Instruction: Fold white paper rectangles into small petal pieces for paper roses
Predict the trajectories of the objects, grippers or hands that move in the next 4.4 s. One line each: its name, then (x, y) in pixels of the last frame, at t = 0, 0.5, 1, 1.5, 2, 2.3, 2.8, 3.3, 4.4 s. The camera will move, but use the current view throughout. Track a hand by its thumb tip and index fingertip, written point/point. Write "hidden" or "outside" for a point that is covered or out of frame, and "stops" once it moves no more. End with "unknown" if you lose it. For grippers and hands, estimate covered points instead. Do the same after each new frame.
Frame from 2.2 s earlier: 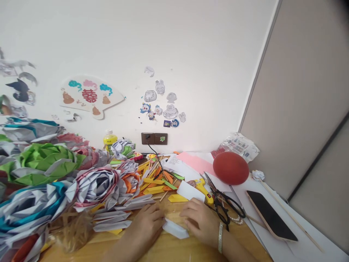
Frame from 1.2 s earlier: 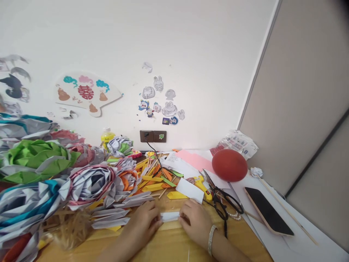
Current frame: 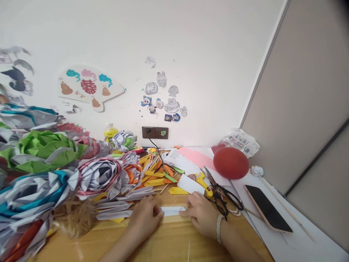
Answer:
narrow folded white paper petal: (172, 210) (171, 210) (172, 210) (171, 211) (172, 211) (172, 209) (171, 220) (175, 213) (175, 215)
left hand: (159, 212)/(158, 215) (160, 211)/(164, 214) (162, 209)/(162, 214) (161, 208)/(160, 209) (161, 213)/(162, 214) (163, 211)/(161, 218) (172, 220)/(170, 226) (168, 213)/(163, 229) (168, 214)/(158, 227)
right hand: (187, 213)/(181, 216) (180, 216)/(174, 215) (180, 208)/(182, 209) (179, 209)/(180, 207) (178, 213)/(178, 210) (181, 209)/(179, 211) (175, 220)/(175, 222) (183, 210)/(181, 214) (185, 213)/(189, 220)

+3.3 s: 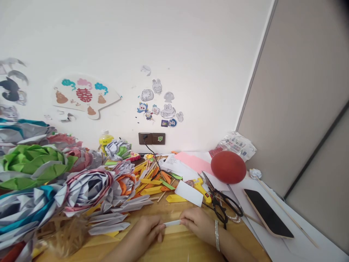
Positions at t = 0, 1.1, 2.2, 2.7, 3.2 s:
narrow folded white paper petal: (172, 223) (173, 226) (171, 240) (171, 244) (170, 237)
right hand: (181, 220)/(180, 224) (183, 223)/(188, 230) (175, 240)/(180, 245) (172, 244)/(175, 247) (175, 237)/(178, 239)

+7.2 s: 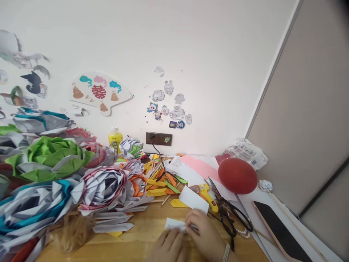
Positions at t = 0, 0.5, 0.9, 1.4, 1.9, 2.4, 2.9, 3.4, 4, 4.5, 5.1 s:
small white paper rectangle: (177, 227) (180, 226) (180, 226) (181, 226) (183, 226) (183, 226) (181, 232) (169, 230) (176, 233) (176, 232) (177, 230)
left hand: (182, 246)/(187, 240) (177, 250)/(180, 234) outside/(179, 234) outside/(182, 235) (178, 261)/(181, 233) (167, 255)/(172, 226) (168, 235)/(183, 224) (177, 242)/(176, 244) (174, 247)/(177, 257) (176, 254)/(173, 259) (174, 245)/(174, 253)
right hand: (190, 230)/(186, 233) (191, 227)/(184, 228) (191, 227)/(184, 228) (188, 227)/(185, 221) (201, 233)/(193, 213) (200, 234)/(192, 212) (187, 239)/(186, 221) (183, 243)/(179, 237) (181, 250)/(180, 253) (177, 253)/(181, 249) (177, 251)/(181, 247)

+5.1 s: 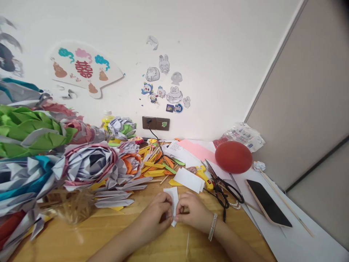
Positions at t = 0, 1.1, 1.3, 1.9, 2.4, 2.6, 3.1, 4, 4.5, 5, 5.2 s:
left hand: (171, 217)/(171, 222) (171, 213)/(172, 217) (172, 213)/(172, 217) (171, 214)/(171, 217) (158, 200)/(171, 188) (159, 202)/(168, 196) (166, 199)/(168, 205) (172, 215)/(170, 219) (171, 211)/(170, 215) stops
right hand: (174, 221)/(178, 218) (174, 231)/(177, 211) (176, 218)/(180, 211) (176, 220)/(180, 208) (182, 218)/(178, 208) (188, 205)/(182, 201) (174, 214)/(175, 217) (178, 216)/(179, 216) (180, 212)/(180, 215) (179, 210)/(179, 214) (178, 209)/(178, 212)

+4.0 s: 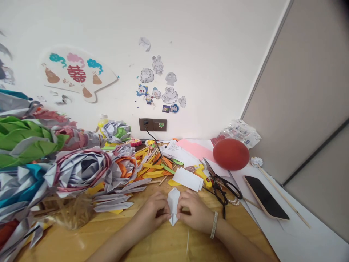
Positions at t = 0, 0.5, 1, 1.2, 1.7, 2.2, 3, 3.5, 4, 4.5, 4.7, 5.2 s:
small white paper rectangle: (173, 205) (173, 203) (173, 201) (173, 201) (174, 202) (174, 203) (174, 202) (173, 199) (174, 192) (173, 196) stops
left hand: (172, 215)/(169, 220) (171, 211)/(170, 216) (173, 210)/(170, 215) (173, 210)/(170, 214) (171, 212)/(170, 214) (171, 211)/(169, 214) (163, 203)/(169, 195) (164, 202)/(169, 197) (163, 201)/(169, 188) (164, 198)/(164, 203) stops
right hand: (177, 216)/(179, 216) (180, 212)/(179, 215) (179, 210)/(179, 213) (178, 209)/(178, 211) (178, 236)/(172, 227) (186, 215)/(184, 216) (186, 220)/(187, 224) (178, 211)/(180, 204) (184, 198)/(181, 197) (184, 199)/(184, 202) (185, 199)/(185, 203) (184, 197)/(185, 200)

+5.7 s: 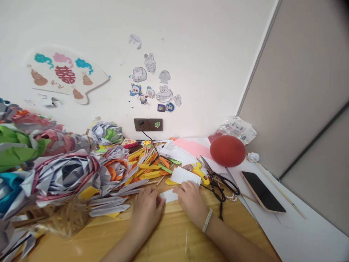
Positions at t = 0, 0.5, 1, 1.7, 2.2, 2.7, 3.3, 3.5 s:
small white paper rectangle: (169, 196) (170, 196) (177, 207) (160, 216) (174, 206) (171, 197) stops
left hand: (161, 198)/(159, 203) (159, 199)/(154, 201) (177, 228)/(174, 225) (154, 200)/(164, 196) (159, 203)/(168, 198) (162, 201)/(159, 208) stops
right hand: (176, 196)/(175, 195) (187, 198)/(179, 200) (178, 207)/(174, 194) (173, 241)/(168, 209) (178, 220)/(175, 203) (183, 203)/(182, 196) (182, 197)/(184, 200) (182, 198)/(184, 200)

